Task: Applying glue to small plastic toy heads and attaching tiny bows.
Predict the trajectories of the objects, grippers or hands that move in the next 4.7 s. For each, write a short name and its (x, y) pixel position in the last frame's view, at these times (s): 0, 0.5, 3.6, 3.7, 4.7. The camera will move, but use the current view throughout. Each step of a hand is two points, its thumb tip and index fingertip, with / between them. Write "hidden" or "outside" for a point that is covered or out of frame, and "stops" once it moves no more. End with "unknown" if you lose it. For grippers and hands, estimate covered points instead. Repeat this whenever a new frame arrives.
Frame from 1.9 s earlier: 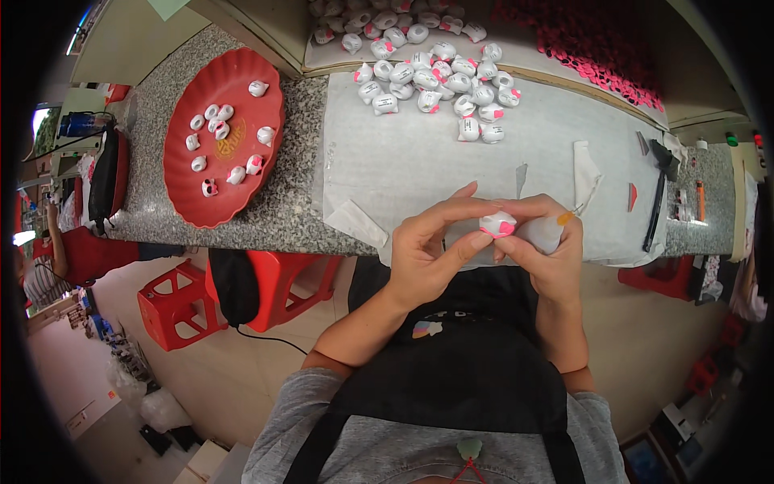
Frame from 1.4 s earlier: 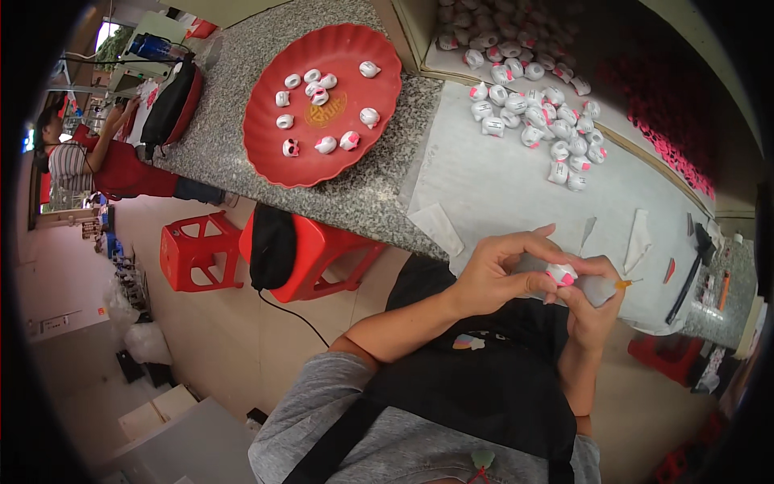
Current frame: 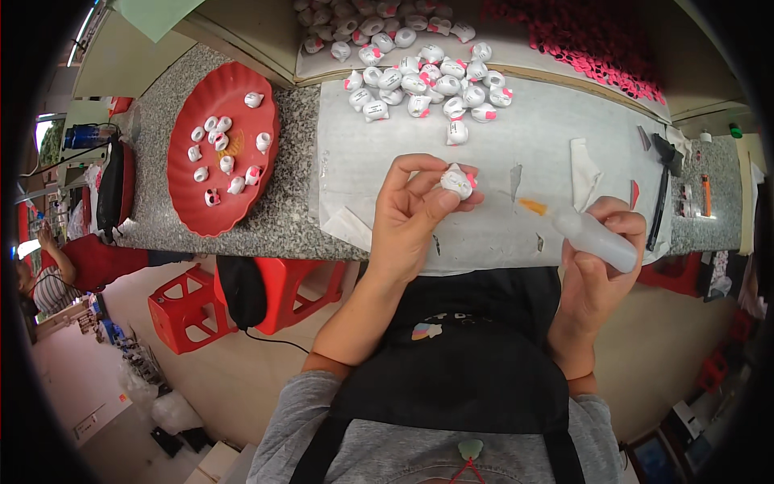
translucent glue bottle with orange needle tip: (593, 238) (539, 294) (553, 235) (551, 234) (529, 243)
white toy cat head: (457, 181) (456, 203) (480, 211) (479, 212) (483, 247)
left hand: (455, 199)/(447, 154) (453, 221)/(444, 175) (471, 229)/(472, 196) (471, 231)/(474, 198) (474, 259)/(474, 228)
right hand: (574, 256)/(604, 226) (492, 309)/(552, 287) (512, 237)/(512, 229) (510, 237)/(510, 229) (484, 265)/(494, 233)

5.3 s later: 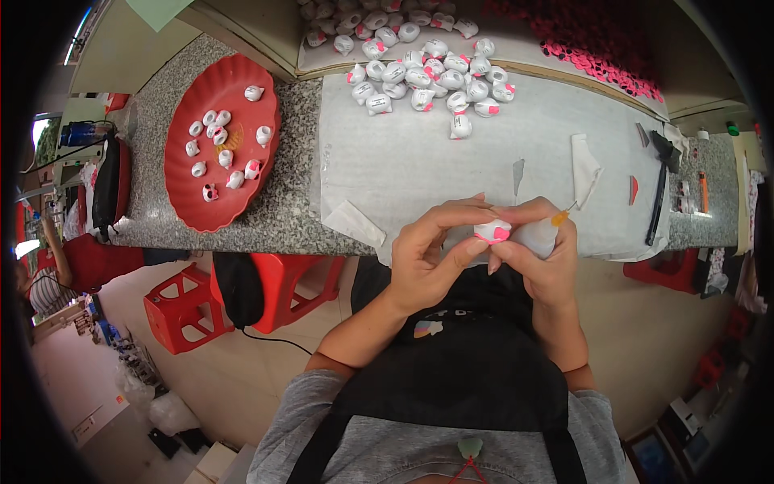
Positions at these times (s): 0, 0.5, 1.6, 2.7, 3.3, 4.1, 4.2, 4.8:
translucent glue bottle with orange needle tip: (537, 236) (515, 222) (601, 226) (560, 287) (555, 285) (581, 206) (573, 134) (511, 17)
white toy cat head: (492, 231) (422, 204) (225, 89) stops
white toy cat head: (503, 92) (503, 92) (480, 188) (470, 206) (476, 209) (436, 183) (417, 177) (420, 185)
left hand: (482, 245)/(485, 214) (421, 216)/(412, 195) (480, 203)/(483, 175) (475, 227)/(462, 181) (482, 235)/(471, 187) (448, 210)/(433, 170) (429, 198)/(408, 158) (430, 207)/(409, 167)
right hand: (497, 249)/(501, 217) (482, 233)/(477, 196) (596, 242)/(602, 217) (519, 301)/(576, 279) (516, 302)/(574, 280) (558, 218)/(593, 195) (558, 142)/(571, 122) (511, 24)/(509, 5)

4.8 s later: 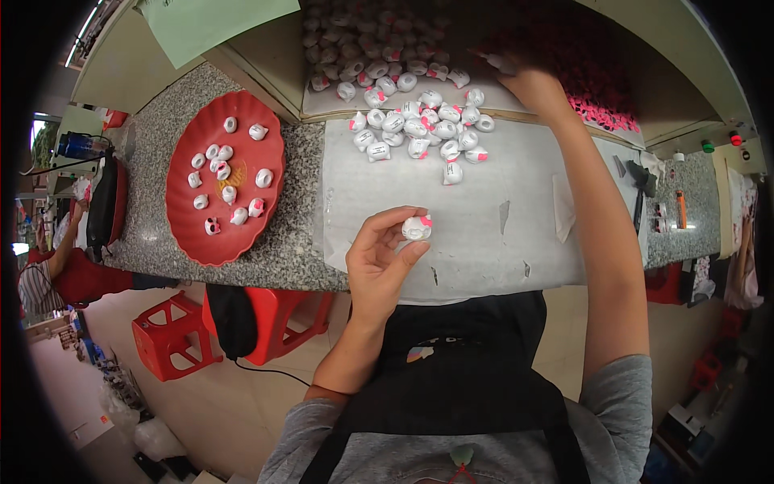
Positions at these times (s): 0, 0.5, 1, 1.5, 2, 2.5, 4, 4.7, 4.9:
translucent glue bottle with orange needle tip: (499, 63) (533, 118) (540, 247) (526, 250) (520, 271) (507, 266) (541, 315) stops
white toy cat head: (417, 227) (416, 224) (464, 232) (470, 246) (479, 271) (471, 262) (213, 195) stops
white toy cat head: (452, 173) (452, 173) (452, 173) (452, 173) (452, 173) (452, 173) (461, 245) stops
tiny pink toy sunglasses: hidden hidden (486, 254) (478, 256) (473, 264) (469, 272) hidden hidden hidden
left hand: (426, 246)/(408, 211) (430, 247)/(414, 210) (467, 253)/(460, 216) (475, 267)/(468, 232) (471, 286)/(477, 262) (460, 278)/(461, 251) (467, 265)/(448, 225) stops
right hand: (499, 70)/(497, 51) (520, 122)/(523, 111) (505, 252)/(508, 248) (489, 258)/(498, 240) (481, 285)/(489, 259) (469, 279)/(473, 242) (509, 336)/(558, 308) (511, 334)/(560, 309) unknown

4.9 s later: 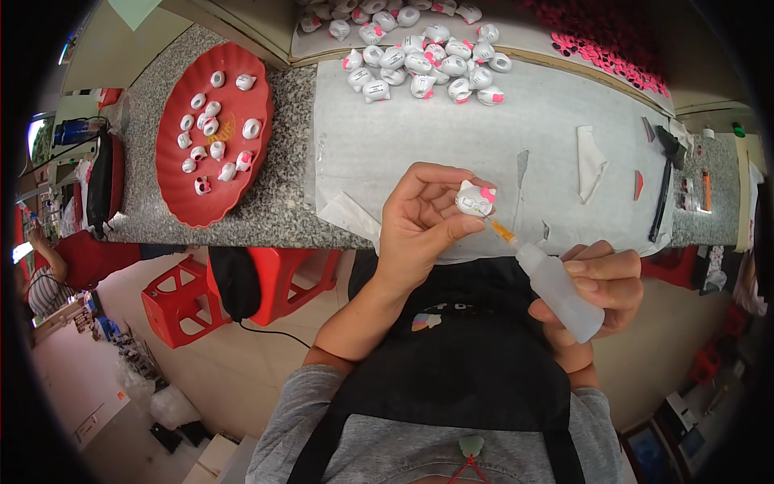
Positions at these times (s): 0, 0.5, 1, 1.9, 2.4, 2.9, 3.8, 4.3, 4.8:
translucent glue bottle with orange needle tip: (562, 290) (557, 287) (585, 122) (591, 121) (561, 224) (553, 218) (536, 230) (541, 229) (538, 223)
white toy cat head: (475, 200) (477, 202) (417, 166) (446, 176) (475, 195) (481, 197) (493, 225) stops
tiny pink toy sunglasses: hidden hidden hidden (548, 107) (505, 218) (487, 219) (488, 234) (492, 233) (490, 228)
tiny pink bow: (487, 195) (489, 196) (428, 159) (457, 168) (488, 189) (494, 190) (500, 229) (506, 225) (503, 220)
left hand: (481, 223)/(462, 175) (484, 229)/(469, 185) (433, 190)/(406, 151) (455, 197)/(432, 158) (478, 217)/(464, 179) (477, 216)/(472, 183) (480, 242)/(480, 211) (482, 241)/(481, 212) (485, 239)/(482, 205)

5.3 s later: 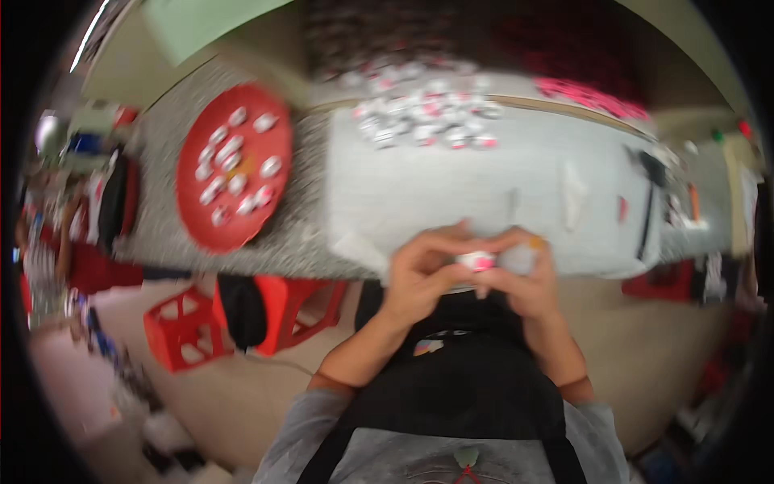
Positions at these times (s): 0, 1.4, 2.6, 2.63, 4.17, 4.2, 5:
translucent glue bottle with orange needle tip: (520, 257) (542, 188) (548, 180) (552, 179) (606, 237) (604, 233) (611, 239)
white toy cat head: (476, 260) (474, 195) (446, 210) (450, 211) (473, 207) (475, 203) (498, 202)
tiny pink toy sunglasses: hidden hidden (447, 220) (450, 220) (466, 208) (467, 208) (491, 201)
tiny pink bow: (484, 263) hidden (529, 185) (530, 184) (534, 193) stops
left hand: (467, 269)/(465, 247) (472, 202)/(477, 178) (447, 226)/(443, 194) (450, 228)/(446, 195) (481, 216)/(484, 207) (484, 212)/(489, 206) (519, 211)/(517, 182)
right hand: (483, 273)/(481, 250) (512, 187)/(517, 158) (542, 192)/(545, 174) (548, 187)/(551, 167) (594, 244)/(622, 231) (597, 236)/(623, 221) (602, 252)/(621, 233)

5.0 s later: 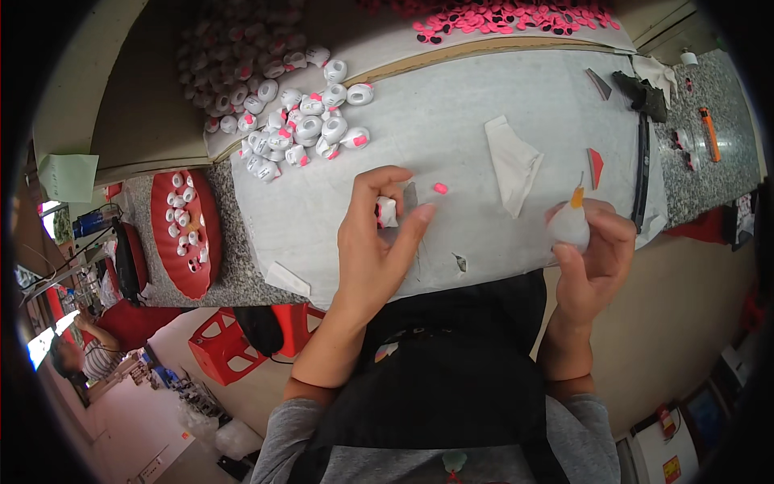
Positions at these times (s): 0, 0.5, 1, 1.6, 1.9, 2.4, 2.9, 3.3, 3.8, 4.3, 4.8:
translucent glue bottle with orange needle tip: (570, 226) (573, 265) (481, 339) (468, 341) (469, 343) (470, 334) (471, 339) (469, 331) (500, 304) (467, 191) (465, 277)
white toy cat head: (386, 212) (390, 234) (386, 250) (386, 257) (387, 255) (386, 256) (385, 252) (382, 252) (367, 241) (302, 235) (368, 256)
tiny pink toy sunglasses: (376, 213) (390, 244) (388, 261) (388, 266) (388, 264) (388, 264) (385, 262) (384, 261) (370, 251) (305, 245) (369, 266)
tiny pink bow: (440, 188) (440, 188) (440, 188) (440, 188) (440, 188) (440, 188) (440, 188) (440, 188) (440, 188) (432, 192) (390, 283)
left hand: (423, 211)/(407, 178) (402, 254)/(386, 215) (389, 272)/(374, 232) (392, 280)/(377, 241) (393, 277)/(377, 239) (395, 281)/(374, 243) (397, 274)/(373, 253) (393, 273)/(371, 244) (375, 265)/(357, 228) (311, 253)/(291, 226) (375, 276)/(358, 241)
right hand: (555, 247)/(586, 215) (557, 284)/(589, 241) (448, 359)/(510, 334) (437, 353)/(492, 339) (439, 355)/(495, 343) (436, 347)/(489, 331) (439, 349)/(495, 333) (438, 342)/(492, 325) (463, 317)/(524, 285) (455, 187)/(467, 176) (418, 276)/(426, 269)

